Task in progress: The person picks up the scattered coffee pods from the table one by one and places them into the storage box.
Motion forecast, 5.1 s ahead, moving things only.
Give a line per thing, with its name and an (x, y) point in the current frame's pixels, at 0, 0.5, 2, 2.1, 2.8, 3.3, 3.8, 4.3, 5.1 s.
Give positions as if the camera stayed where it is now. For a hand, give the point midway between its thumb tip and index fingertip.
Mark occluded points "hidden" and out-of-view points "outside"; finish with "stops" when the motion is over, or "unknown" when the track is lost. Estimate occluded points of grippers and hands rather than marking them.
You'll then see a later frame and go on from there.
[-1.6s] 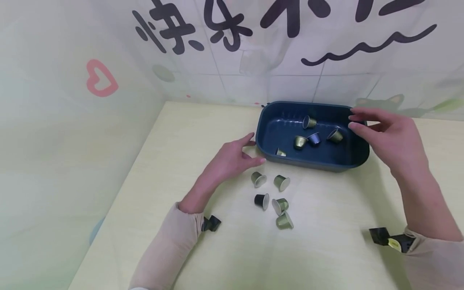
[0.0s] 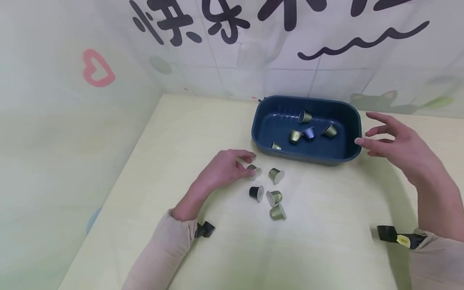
olive green coffee pod: (254, 172) (257, 168) (255, 164) (254, 163) (259, 160) (259, 158) (260, 151) (262, 145) (269, 140)
left hand: (250, 165) (251, 169) (250, 166) (250, 166) (253, 161) (253, 155) (253, 149) (256, 145) (263, 137)
right hand: (355, 126) (351, 131) stops

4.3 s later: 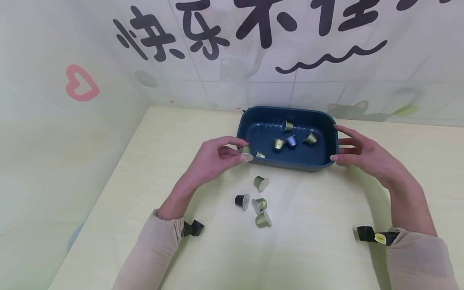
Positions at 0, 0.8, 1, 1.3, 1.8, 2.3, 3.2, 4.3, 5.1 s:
olive green coffee pod: (246, 154) (252, 149) (255, 148) (257, 145) (259, 140) (263, 140) (274, 129) stops
left hand: (240, 154) (246, 146) (249, 145) (251, 143) (254, 138) (259, 139) (270, 130) stops

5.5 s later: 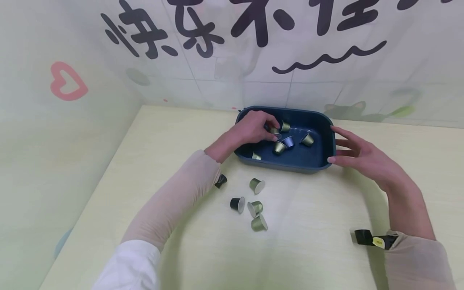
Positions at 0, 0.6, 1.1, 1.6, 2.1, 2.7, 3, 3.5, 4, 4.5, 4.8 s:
left hand: (272, 134) (272, 138) (272, 133) (274, 128) (275, 136) (266, 156) (263, 160) (257, 168) (252, 177) (245, 184) (244, 188)

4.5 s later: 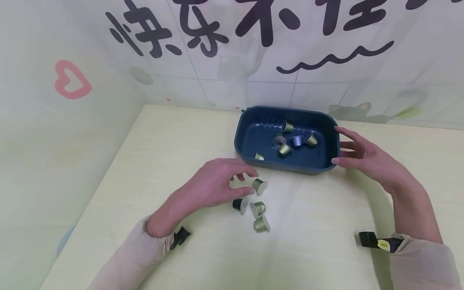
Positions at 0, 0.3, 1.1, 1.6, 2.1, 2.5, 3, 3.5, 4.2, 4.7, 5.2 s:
black coffee pod: (240, 205) (240, 205) (240, 202) (239, 201) (239, 201) (240, 200) (243, 192) (246, 182) (253, 178) (256, 176) (259, 170)
left hand: (248, 185) (246, 188) (239, 200) (235, 202) (235, 203) (238, 202) (241, 193) (242, 183) (248, 181) (251, 181) (255, 174)

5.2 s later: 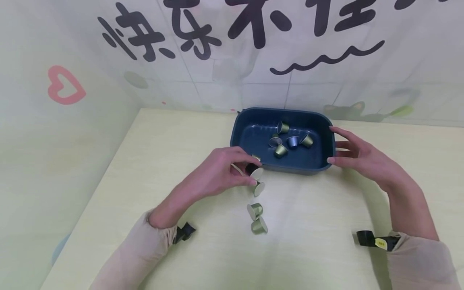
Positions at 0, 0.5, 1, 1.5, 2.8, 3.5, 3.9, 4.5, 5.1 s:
black coffee pod: (254, 172) (256, 166) (258, 159) (262, 150) (267, 142) (269, 143) (270, 145) stops
left hand: (251, 176) (254, 171) (254, 162) (257, 151) (263, 142) (265, 145) (267, 146) stops

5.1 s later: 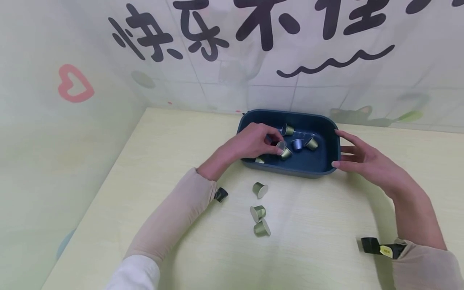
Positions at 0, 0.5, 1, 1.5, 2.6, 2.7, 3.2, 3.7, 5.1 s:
left hand: (275, 149) (273, 149) (273, 150) (273, 152) (276, 141) (277, 142) (280, 146) (278, 146) (273, 172)

